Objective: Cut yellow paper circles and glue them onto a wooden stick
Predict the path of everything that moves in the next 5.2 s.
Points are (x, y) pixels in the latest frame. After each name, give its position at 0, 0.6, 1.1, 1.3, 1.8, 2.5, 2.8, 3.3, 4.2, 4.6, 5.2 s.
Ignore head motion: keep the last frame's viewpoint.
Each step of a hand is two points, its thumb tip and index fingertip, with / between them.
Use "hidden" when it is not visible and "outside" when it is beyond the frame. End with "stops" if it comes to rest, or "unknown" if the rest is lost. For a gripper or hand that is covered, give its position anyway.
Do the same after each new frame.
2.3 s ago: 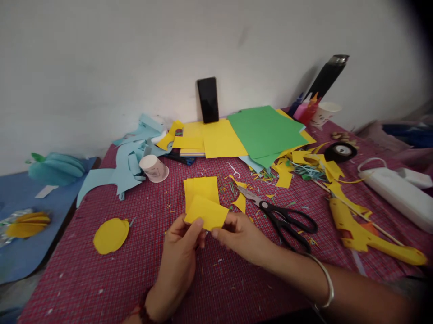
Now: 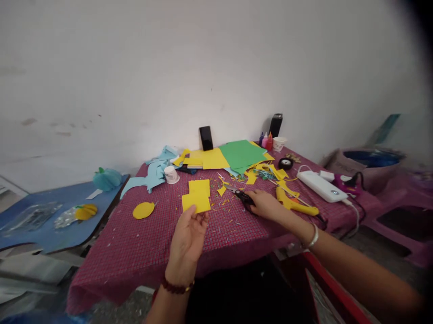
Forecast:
yellow paper piece with rounded template: (196, 203) (190, 217) (214, 224) (219, 228) (220, 231) (222, 228) (222, 230) (224, 229) (217, 227) (221, 226) (222, 226)
black-handled scissors: (242, 196) (239, 208) (245, 209) stops
left hand: (196, 206)/(194, 203) (194, 223)/(187, 218) (217, 228)/(212, 222) (220, 231)/(213, 223) (219, 233)/(216, 232) (206, 226)/(208, 251) (207, 228)/(208, 252) (209, 229)/(207, 250) (224, 233)/(217, 234) (211, 231)/(216, 241) (208, 237)/(222, 251)
right hand: (251, 204)/(245, 196) (249, 218)/(240, 206) (244, 226)/(241, 245) (240, 235)/(243, 254) (230, 239)/(238, 250) (232, 239)/(234, 250) (231, 241)/(235, 250) (232, 241)/(235, 250) (231, 236)/(236, 248) (231, 233)/(238, 245) (232, 234)/(240, 245)

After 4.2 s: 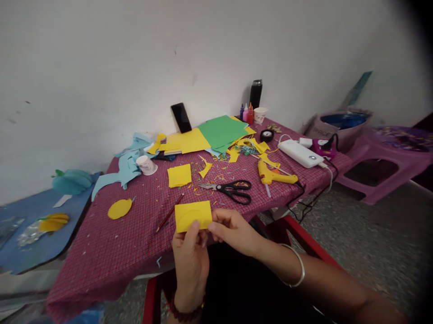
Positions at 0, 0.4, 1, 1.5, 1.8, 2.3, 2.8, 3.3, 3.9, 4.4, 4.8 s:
yellow paper piece with rounded template: (194, 216) (197, 214) (199, 214) (201, 213) (202, 213) (205, 216) (203, 219) (196, 218) (193, 217) (183, 215) (170, 203)
left hand: (202, 221)/(196, 223) (186, 222)/(195, 230) (183, 230)/(202, 239) (200, 222)/(203, 232) (199, 222)/(204, 232) (197, 226)/(207, 236) (196, 231)/(206, 240) (192, 229)/(198, 238) (200, 221)/(194, 220) (188, 218)/(182, 216) (175, 208)/(169, 204)
right hand: (207, 224)/(215, 233) (208, 220)/(218, 229) (209, 221)/(220, 229) (214, 221)/(225, 230) (215, 220)/(226, 229) (208, 228)/(211, 230) (201, 233)/(208, 233) (204, 227)/(214, 228) (211, 219)/(214, 221) (237, 195)/(230, 190) (232, 195)/(225, 180)

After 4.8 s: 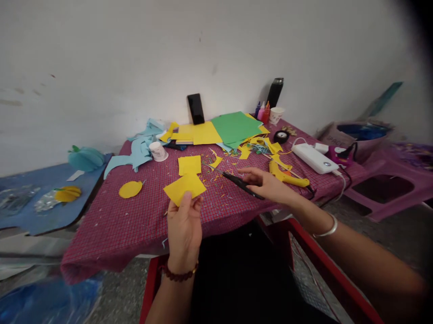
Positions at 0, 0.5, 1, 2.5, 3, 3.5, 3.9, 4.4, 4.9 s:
black-handled scissors: (239, 184) (231, 206) (229, 204) (226, 206) (225, 206) (226, 207) stops
left hand: (189, 193)/(183, 188) (195, 183)/(186, 176) (195, 183)/(187, 177) (196, 185)/(189, 179) (195, 186)/(189, 180) (193, 185)/(189, 179) (199, 190)/(193, 183) (198, 190)/(192, 184) (196, 189)/(191, 185)
right hand: (242, 190)/(236, 174) (249, 223)/(220, 199) (239, 221)/(221, 197) (230, 221)/(218, 199) (230, 222)/(218, 200) (231, 222)/(218, 200) (234, 223)/(219, 200) (232, 224)/(218, 202) (233, 224)/(217, 206)

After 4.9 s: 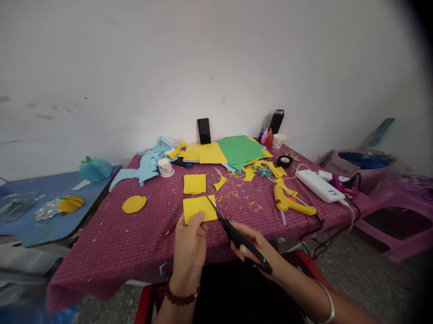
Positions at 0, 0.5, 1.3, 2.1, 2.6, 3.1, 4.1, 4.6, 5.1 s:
yellow paper piece with rounded template: (200, 210) (201, 207) (210, 207) (214, 209) (226, 217) (228, 217) (225, 213) (228, 210) (213, 200)
black-handled scissors: (234, 234) (235, 232) (246, 234) (254, 241) (256, 240) (256, 239) (254, 232) stops
left hand: (203, 209)/(198, 204) (205, 207)/(199, 197) (215, 209)/(209, 201) (219, 211)/(216, 203) (232, 219)/(229, 212) (234, 221)/(231, 212) (230, 213)/(229, 205) (233, 214)/(232, 204) (222, 204)/(218, 194)
right hand: (240, 251)/(223, 229) (244, 250)/(225, 227) (251, 250)/(236, 227) (259, 256)/(242, 235) (264, 257)/(242, 233) (267, 256)/(243, 233) (270, 243)/(252, 244) (273, 250)/(247, 235) (279, 253)/(246, 246)

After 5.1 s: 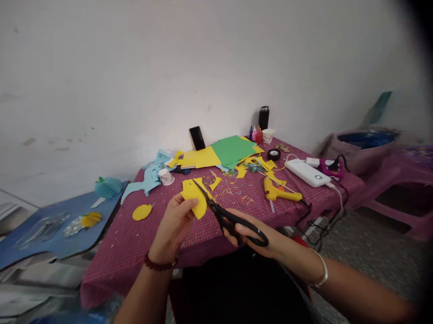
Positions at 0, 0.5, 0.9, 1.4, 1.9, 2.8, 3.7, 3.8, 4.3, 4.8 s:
yellow paper piece with rounded template: (196, 198) (196, 201) (200, 203) (204, 206) (204, 208) (207, 214) (208, 229) (209, 231) (211, 239) (212, 240)
black-handled scissors: (226, 217) (225, 221) (229, 223) (230, 223) (232, 225) (240, 229) (246, 235) stops
left hand: (202, 200)/(200, 192) (201, 203)/(199, 195) (204, 204)/(203, 195) (208, 207)/(207, 199) (209, 210)/(209, 201) (211, 217)/(211, 209) (211, 233)/(214, 228) (211, 236)/(215, 230) (215, 245)/(221, 236) (215, 246)/(219, 241)
right hand: (238, 229)/(222, 231) (232, 234)/(223, 232) (235, 233)/(222, 224) (237, 236)/(228, 235) (240, 237)/(226, 229) (246, 242)/(230, 227) (252, 251)/(237, 237) (253, 251)/(238, 237) (256, 246)/(238, 237) (257, 245)/(241, 238)

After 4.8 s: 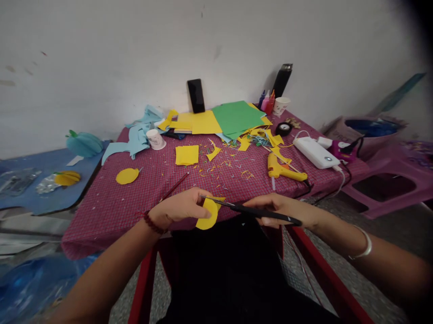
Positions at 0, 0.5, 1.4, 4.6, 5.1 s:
yellow paper piece with rounded template: (208, 213) (204, 208) (178, 176) hidden (177, 159)
black-handled scissors: (252, 211) (244, 202) (229, 166) (221, 165) (221, 165)
left hand: (211, 220)/(215, 214) (206, 213)/(213, 209) (181, 176)/(181, 173) unknown
right hand: (261, 224)/(240, 213) (256, 214)/(237, 207) (237, 174)/(231, 162) (206, 153)/(202, 152) (194, 150)/(192, 153)

